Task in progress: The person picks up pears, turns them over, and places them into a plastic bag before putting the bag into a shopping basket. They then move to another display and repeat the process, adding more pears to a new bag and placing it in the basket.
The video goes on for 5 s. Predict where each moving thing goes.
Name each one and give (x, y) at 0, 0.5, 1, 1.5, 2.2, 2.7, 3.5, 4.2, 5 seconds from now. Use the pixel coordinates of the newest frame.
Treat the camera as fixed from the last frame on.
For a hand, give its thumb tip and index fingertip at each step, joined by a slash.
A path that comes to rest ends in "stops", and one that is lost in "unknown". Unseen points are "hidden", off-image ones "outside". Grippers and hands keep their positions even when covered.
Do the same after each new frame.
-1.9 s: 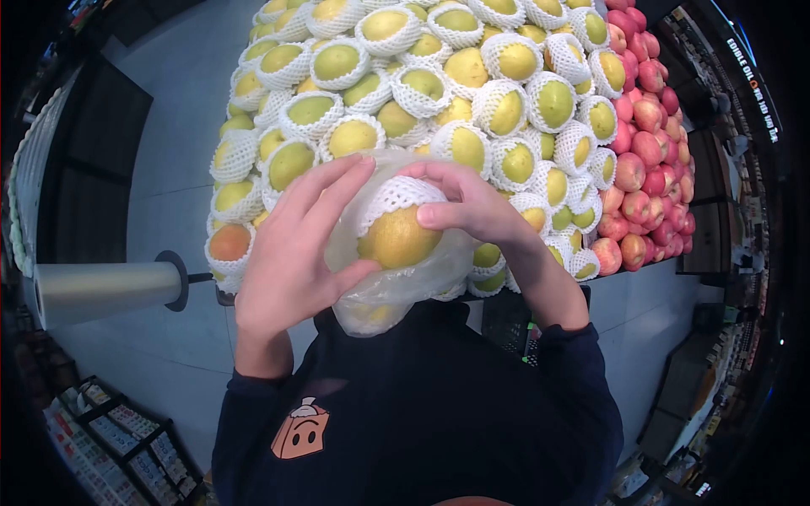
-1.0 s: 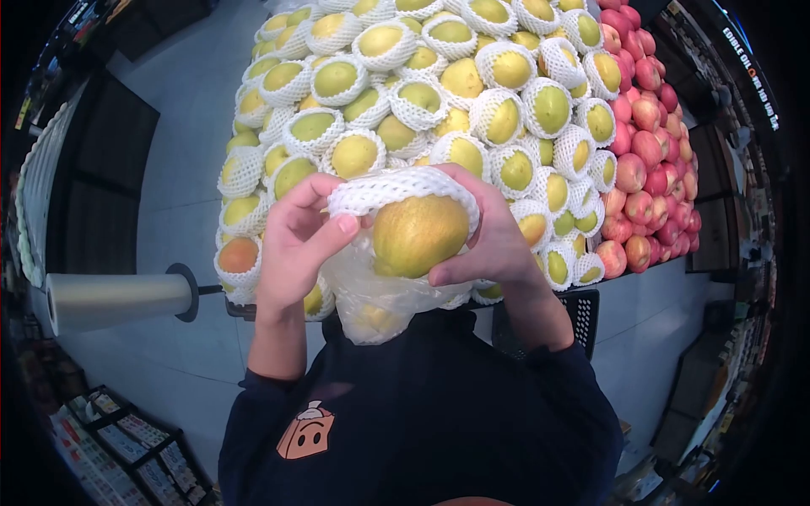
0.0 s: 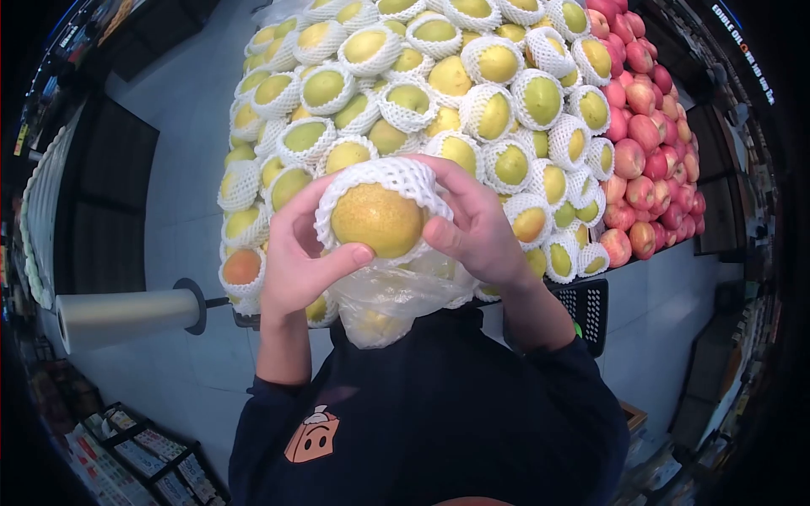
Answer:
yellow-brown pear in white foam net: (380, 211) (376, 226) (557, 200) (571, 226) stops
yellow pear in white foam net: hidden hidden (407, 254) (398, 257) (391, 306) (372, 269) (375, 225) (364, 230) (622, 225)
yellow pear in white foam net: hidden hidden (426, 317) (419, 316) (393, 319) (376, 320) hidden hidden hidden
clear plastic bag: (392, 291) (406, 301) (434, 241) (421, 237) (399, 251) (374, 254) (394, 293) (440, 258) (404, 256)
left hand: (377, 252)/(353, 174) (389, 259)/(356, 186) (380, 274)/(380, 241) (359, 257)/(379, 248) (401, 362)/(400, 344) (344, 285)/(349, 241) (359, 261)/(356, 195) (395, 279)/(333, 186) (357, 275)/(365, 236)
right hand: (418, 235)/(403, 157) (390, 266)/(372, 195) (528, 226)/(591, 165) (552, 237)/(590, 208) (428, 278)/(417, 267) (375, 291)/(380, 258) (405, 264)/(413, 183) (401, 292)/(433, 180) (573, 255)/(665, 205)

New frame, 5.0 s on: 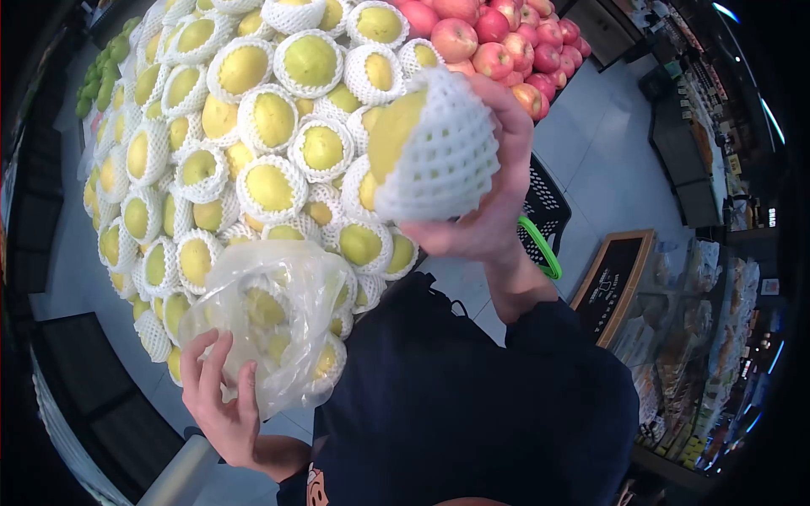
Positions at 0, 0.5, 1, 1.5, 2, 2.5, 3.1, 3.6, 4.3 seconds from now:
yellow pear in white foam net: (433, 147) (469, 125) stops
yellow pear in white foam net: hidden hidden hidden (285, 373) (290, 385) (285, 367) (280, 344) (255, 318) (245, 341)
clear plastic bag: (270, 323) (264, 329) (267, 328) (269, 333) (251, 352) (254, 348) (261, 335) (276, 385) (288, 390)
left hand: (248, 366)/(223, 337) (252, 382)/(214, 343) (244, 392)/(219, 371) (263, 375)/(261, 361) (270, 398)/(271, 385) (285, 406)/(290, 396) (249, 379)/(221, 350) (264, 362)/(179, 312) (265, 385)/(206, 332)
right hand: (394, 228)/(470, 81) (470, 148)/(471, 93) (466, 150)/(475, 86) (347, 287)/(318, 291) (291, 359)/(280, 355) (321, 384)/(306, 372) (294, 356)/(232, 319) (249, 302)/(218, 279) (257, 353)/(218, 300)

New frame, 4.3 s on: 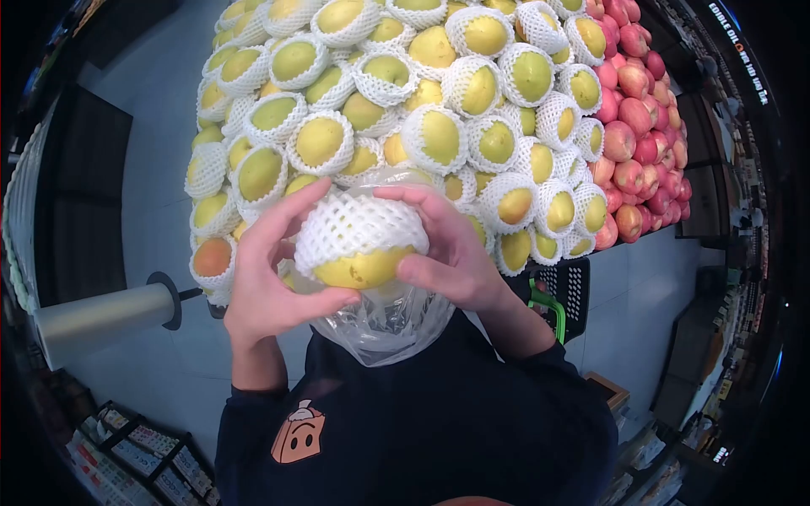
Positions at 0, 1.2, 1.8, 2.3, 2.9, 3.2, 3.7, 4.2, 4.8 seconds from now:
yellow pear in white foam net: (361, 243) (393, 169) (362, 190) stops
clear plastic bag: (383, 316) (283, 317) (276, 286) (348, 323) (380, 288) (384, 306) (467, 278) (475, 263) (430, 256)
left hand: (358, 296)/(334, 206) (197, 342)/(174, 258) (182, 336)/(138, 237) (321, 328)/(272, 206) (414, 336)/(357, 232) (423, 322)/(412, 265) (384, 352)/(401, 321) (373, 343)/(391, 316) (412, 353)/(406, 271)
right hand: (399, 264)/(377, 189) (382, 198)/(398, 124) (361, 215)/(357, 151) (358, 338)/(336, 255) (480, 336)/(484, 204) (420, 307)/(425, 237) (570, 213)/(553, 221) (585, 172)/(572, 189) (485, 172)/(470, 157)

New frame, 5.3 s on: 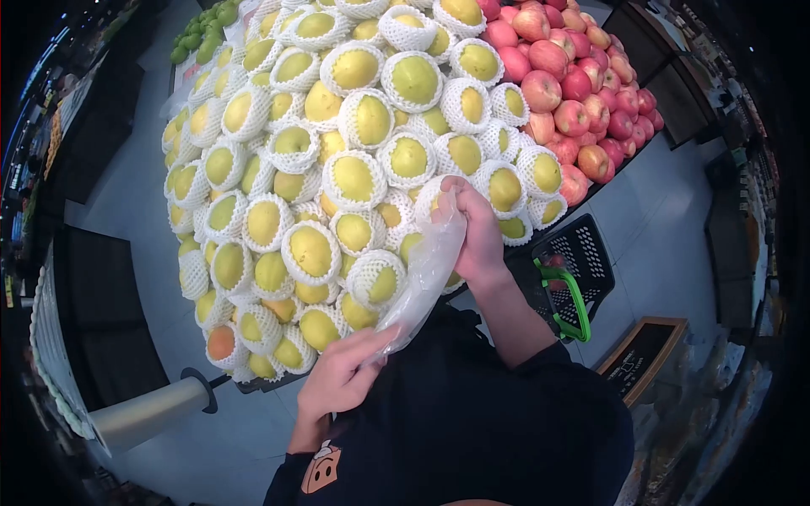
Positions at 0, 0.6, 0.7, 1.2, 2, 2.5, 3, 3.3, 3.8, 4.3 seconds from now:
clear plastic bag: (424, 272) (282, 140) (281, 131) (272, 160) (290, 172) stops
black shopping basket with green handle: (566, 272) (566, 272) (566, 272) (566, 272) (575, 287) (556, 320) (521, 352) (506, 365) (471, 390) (453, 407)
left hand: (374, 364)/(399, 325) (326, 169)/(304, 140) (332, 164)/(311, 131) (323, 177)/(287, 145) (497, 383)/(506, 378) (537, 361)/(535, 355) (486, 397)/(476, 392) (469, 416)/(461, 411) (456, 453)/(448, 448) (473, 479)/(460, 472)
right hand: (455, 195)/(439, 177) (487, 242)/(484, 220) (500, 240)/(499, 224) (563, 264)/(561, 260) (582, 317)/(574, 324) (545, 354)/(536, 363) (490, 419)/(494, 411) (475, 436)/(480, 427) (477, 448)/(475, 442) (491, 457)/(489, 457)

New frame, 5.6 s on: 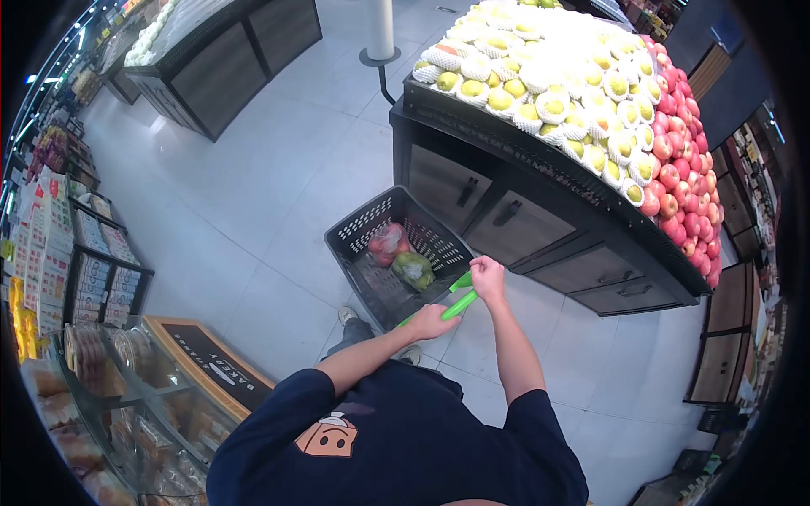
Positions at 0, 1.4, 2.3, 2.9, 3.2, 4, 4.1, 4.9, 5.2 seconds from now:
black shopping basket with green handle: (400, 256) (310, 117) (344, 66) (352, 31) (370, 23) (415, 11) (416, 8) outside (443, 1)
left hand: (459, 321)/(446, 321) (316, 151)/(315, 155) (308, 88)/(311, 91) (342, 49)/(341, 54) (353, 41)/(354, 44) (400, 24)/(400, 27) (405, 21)/(403, 23) (428, 7)/(425, 8) (437, 10)/(431, 13)
right hand: (475, 263)/(473, 264) (355, 140)/(355, 145) (332, 90)/(330, 94) (364, 58)/(363, 61) (378, 45)/(376, 47) (412, 26)/(411, 28) (415, 23)/(414, 25) (440, 16)/(439, 19) (445, 14)/(444, 17)

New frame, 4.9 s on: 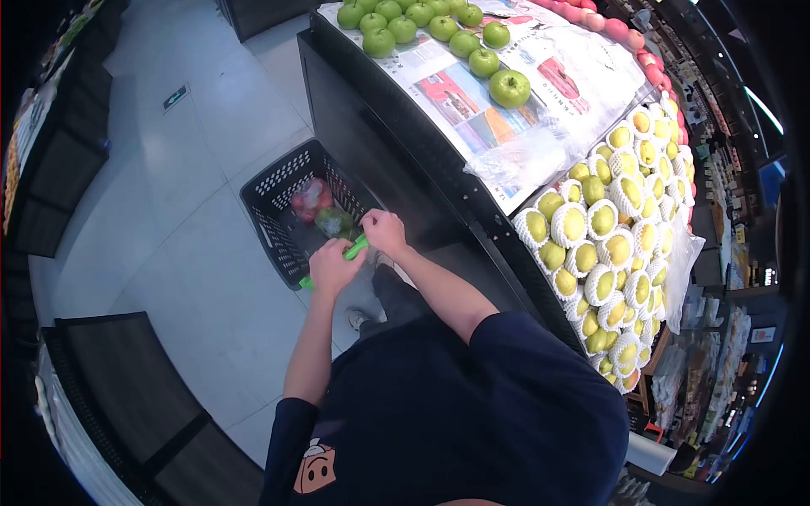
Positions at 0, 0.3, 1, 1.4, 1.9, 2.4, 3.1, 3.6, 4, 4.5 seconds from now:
black shopping basket with green handle: (308, 213) (309, 168) (313, 128) (311, 122) (307, 128) (332, 144) (346, 176) (411, 80) stops
clear plastic bag: (532, 158) (532, 158) (532, 158) (532, 158) (532, 158) (532, 158) (532, 158) (532, 158) (532, 158) (560, 125)
left hand: (364, 250)/(349, 250) (333, 204)/(325, 216) (301, 180)/(297, 190) (308, 170)/(303, 187) (316, 181)/(307, 189) (327, 189)/(317, 195) (335, 202)/(320, 208) (448, 147)/(453, 140) (538, 140)/(545, 124) (532, 114)/(541, 112)
right hand: (368, 218)/(366, 221) (342, 187)/(341, 192) (321, 158)/(320, 165) (324, 154)/(326, 164) (329, 159)/(329, 170) (356, 176)/(356, 179) (475, 193)/(470, 179) (515, 166)/(523, 153) (508, 156)/(515, 150) (580, 172)/(599, 174)

